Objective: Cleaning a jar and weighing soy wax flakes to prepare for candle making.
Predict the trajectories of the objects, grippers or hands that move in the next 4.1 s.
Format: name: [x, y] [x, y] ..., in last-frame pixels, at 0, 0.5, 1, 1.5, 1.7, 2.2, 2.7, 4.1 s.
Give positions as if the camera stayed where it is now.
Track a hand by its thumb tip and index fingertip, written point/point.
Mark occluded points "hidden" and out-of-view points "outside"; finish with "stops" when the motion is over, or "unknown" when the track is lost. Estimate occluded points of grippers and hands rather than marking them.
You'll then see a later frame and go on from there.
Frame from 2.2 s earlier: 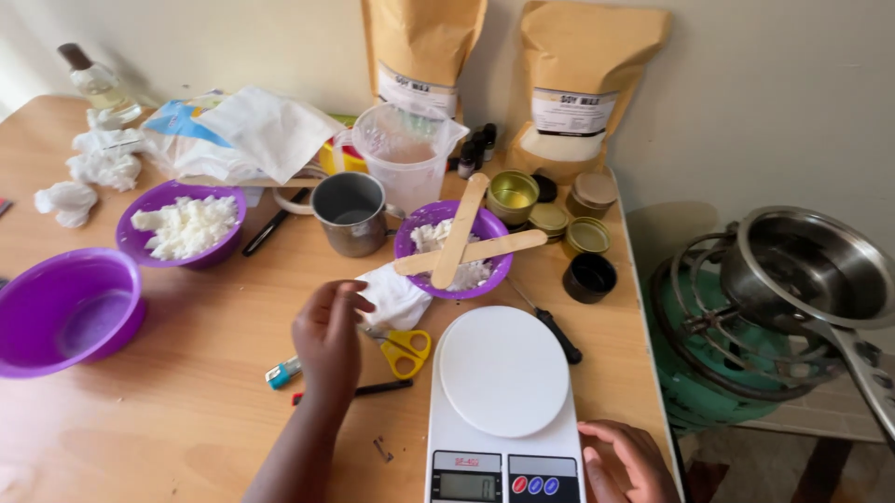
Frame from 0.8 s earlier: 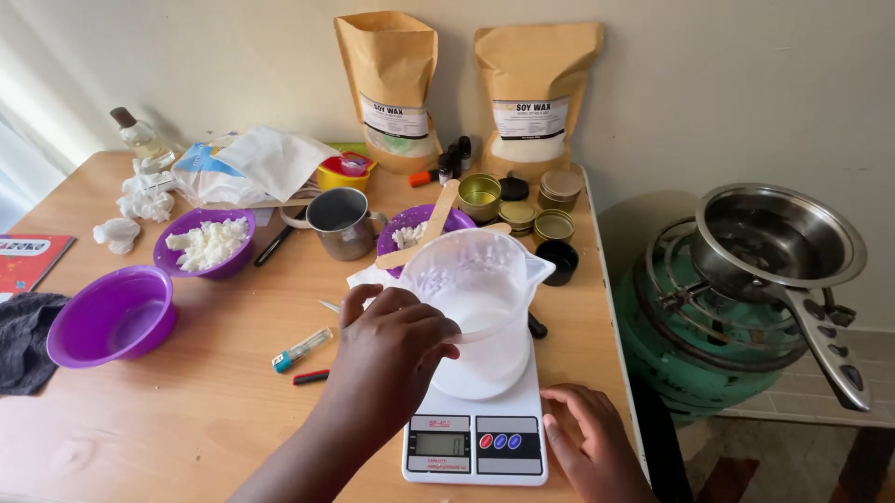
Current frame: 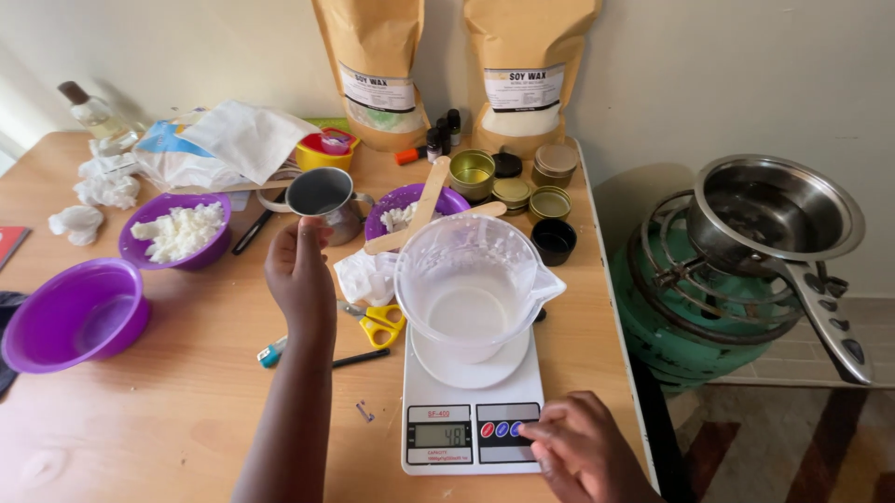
purple bowl of wax flakes: [410, 217] [410, 217] [410, 217] [398, 218] [397, 220] [380, 210] [280, 228] [317, 407]
wooden craft stick: [427, 204] [427, 204] [427, 204] [427, 204] [427, 204] [404, 194] [291, 200] [319, 378]
wooden craft stick: [436, 226] [436, 226] [436, 226] [436, 226] [436, 226] [405, 217] [291, 228] [289, 407]
left hand: [306, 224]/[325, 227] [345, 244]/[340, 235] [358, 241]/[366, 253] [384, 254]/[378, 268] [381, 257]/[385, 266] [364, 260]/[370, 252] [253, 278]/[259, 278] [337, 449]/[290, 452]
right hand: [540, 449]/[523, 431] [525, 427]/[514, 425] [520, 442]/[510, 424] [547, 430]/[520, 419] [537, 434]/[518, 423] [534, 438]/[518, 424] [541, 435]/[525, 423] [531, 448]/[515, 429]

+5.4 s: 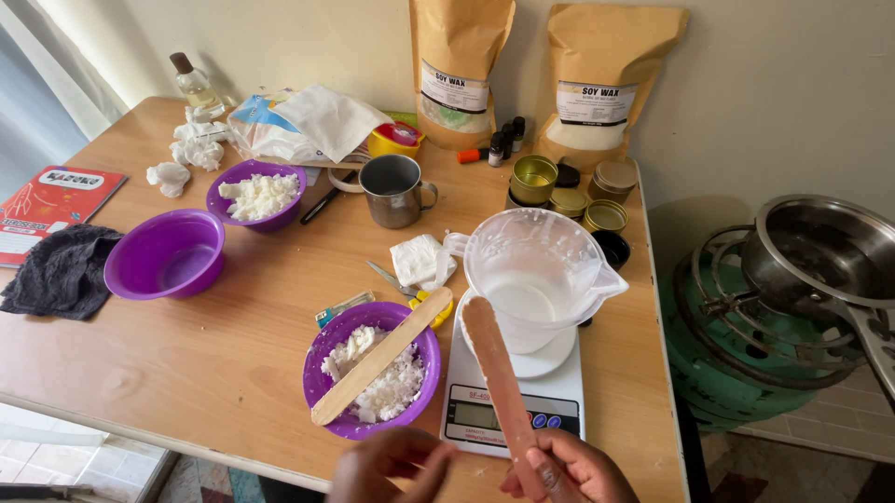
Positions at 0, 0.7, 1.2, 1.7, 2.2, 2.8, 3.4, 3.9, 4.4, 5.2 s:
purple bowl of wax flakes: [372, 369] [372, 369] [372, 369] [372, 369] [384, 363] [315, 356] [531, 149] [532, 180] [536, 172] [542, 166]
wooden craft stick: [505, 398] hidden hidden [511, 420] [501, 422] [554, 442] [717, 318] [735, 256] [684, 222] [649, 256]
wooden craft stick: [382, 356] [400, 305] [249, 187] [256, 182] stops
left hand: [454, 450]/[450, 454] [384, 344]/[373, 317] [228, 201]/[242, 181] [289, 283]/[288, 263] [344, 394]/[323, 367] [298, 400]/[280, 367] [482, 108]/[495, 102] [486, 131]/[495, 127] [483, 130]/[498, 121] [489, 136]/[499, 121]

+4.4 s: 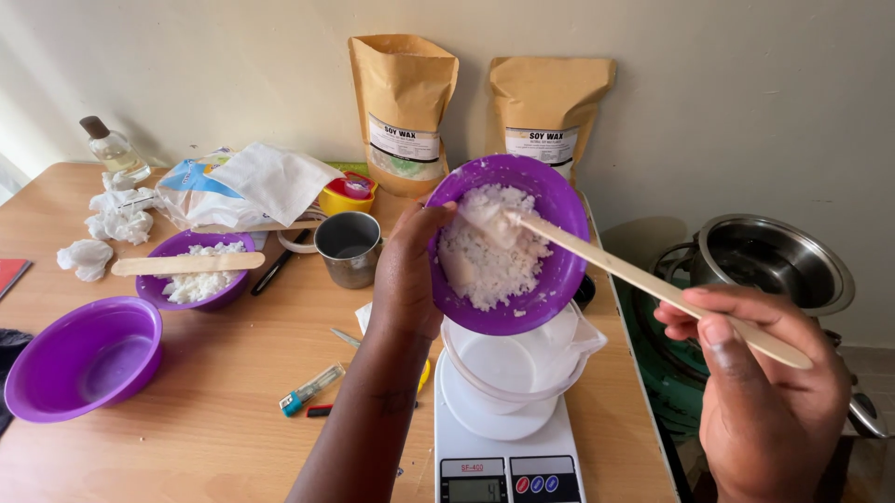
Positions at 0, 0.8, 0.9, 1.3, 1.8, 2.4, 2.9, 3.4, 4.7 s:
purple bowl of wax flakes: [505, 245] [511, 239] [504, 234] [505, 233] [498, 226] [497, 226] [505, 229] stops
wooden craft stick: [657, 288] [636, 334] [645, 342] [623, 323] [673, 352] [648, 331] [627, 302] [673, 293] [639, 276]
right hand: [715, 324]/[698, 301] [679, 375]/[663, 344] [688, 383]/[673, 348] [666, 360]/[655, 331] [728, 384]/[706, 352] [690, 361]/[673, 338] [675, 337]/[661, 312] [713, 322]/[708, 299] [687, 290]/[664, 284]

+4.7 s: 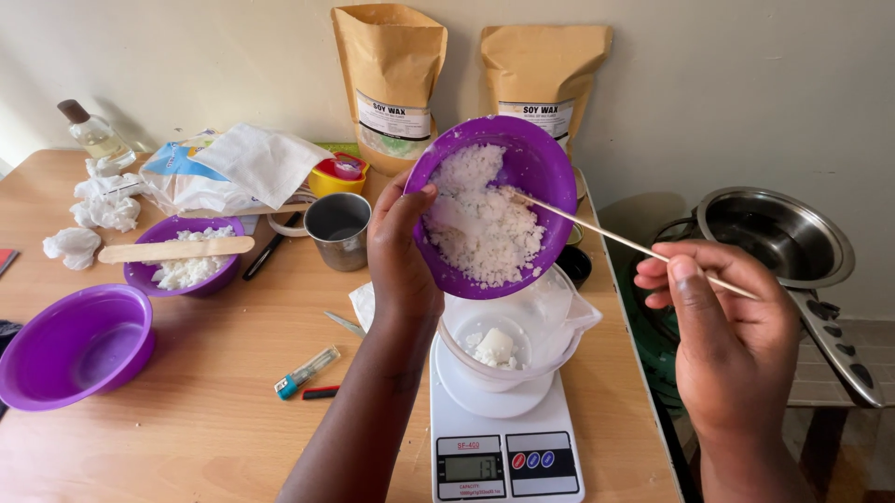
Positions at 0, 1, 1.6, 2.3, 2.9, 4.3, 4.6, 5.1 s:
wooden craft stick: [633, 246] [658, 273] [625, 272] [655, 279] [616, 260] [663, 283] [631, 276] [647, 306]
left hand: [430, 193]/[438, 165] [421, 193]/[427, 166] [427, 194]/[430, 158] [434, 195]/[436, 158] [448, 198]/[453, 163] [441, 196]/[447, 161] stops
right hand: [684, 259]/[660, 254] [729, 300]/[696, 280] [681, 285]/[649, 280] [721, 314]/[697, 288] [657, 310]/[643, 278] [718, 307]/[691, 289] [679, 295]/[651, 283] [698, 326]/[670, 310]

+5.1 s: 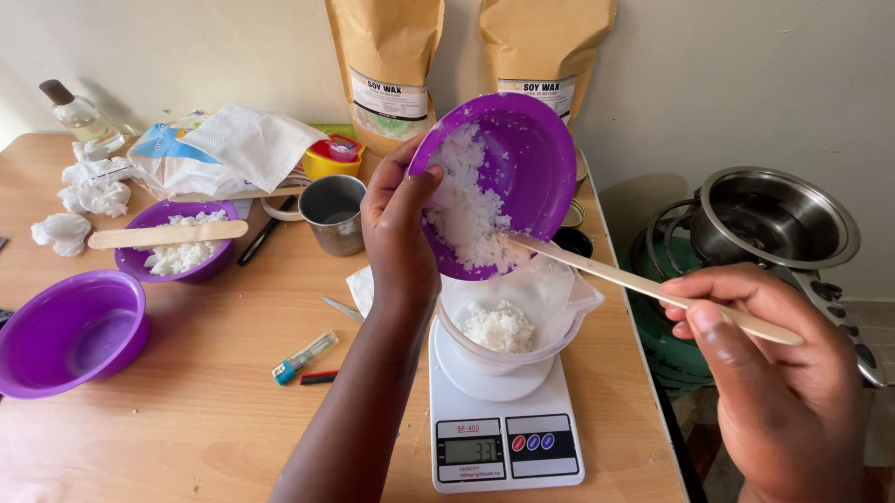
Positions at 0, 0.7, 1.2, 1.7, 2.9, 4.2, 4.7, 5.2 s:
purple bowl of wax flakes: [491, 186] [503, 191] [499, 190] [511, 195] [508, 192] [505, 191] [500, 188] [494, 185]
wooden craft stick: [652, 288] [641, 261] [672, 292] [639, 285] [664, 294] [642, 293] [632, 303] [678, 319]
left hand: [434, 176]/[438, 137] [443, 176]/[450, 138] [443, 176]/[448, 138] [456, 182]/[460, 141] [452, 181]/[457, 137] [446, 177]/[453, 140] [443, 175]/[448, 139] [437, 173]/[444, 134]
right hand: [705, 307]/[676, 291] [696, 277]/[665, 266] [738, 314]/[705, 289] [695, 308]/[664, 288] [739, 335]/[708, 299] [709, 323]/[676, 295] [696, 329]/[658, 304] [748, 352]/[709, 311]

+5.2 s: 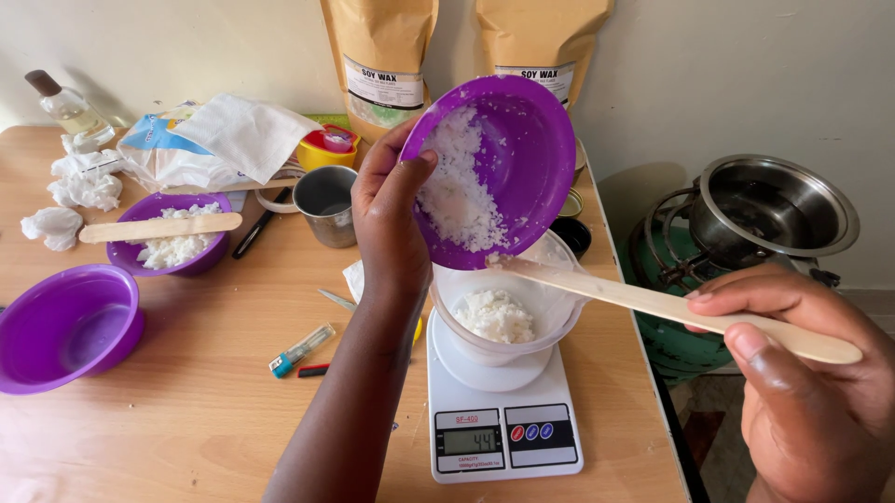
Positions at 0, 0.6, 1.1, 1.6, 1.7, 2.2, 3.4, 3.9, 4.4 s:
purple bowl of wax flakes: [488, 173] [508, 182] [493, 176] [502, 182] [504, 182] [505, 184] [503, 182] [491, 175] [444, 162]
wooden craft stick: [677, 309] [635, 277] [673, 310] [658, 275] [648, 270] [641, 284] [661, 273] [647, 277] [629, 293]
left hand: [429, 161]/[436, 121] [448, 167]/[452, 126] [436, 163]/[442, 121] [442, 167]/[450, 126] [443, 166]/[450, 125] [449, 171]/[454, 128] [444, 168]/[450, 127] [427, 161]/[432, 140] [373, 157]/[379, 141]
right hand: [748, 341]/[708, 300] [688, 308]/[664, 281] [743, 332]/[702, 298] [708, 300]/[688, 277] [694, 296]/[677, 271] [699, 306]/[669, 287] [716, 300]/[690, 279] [697, 319]/[683, 284] [688, 349]/[667, 305]

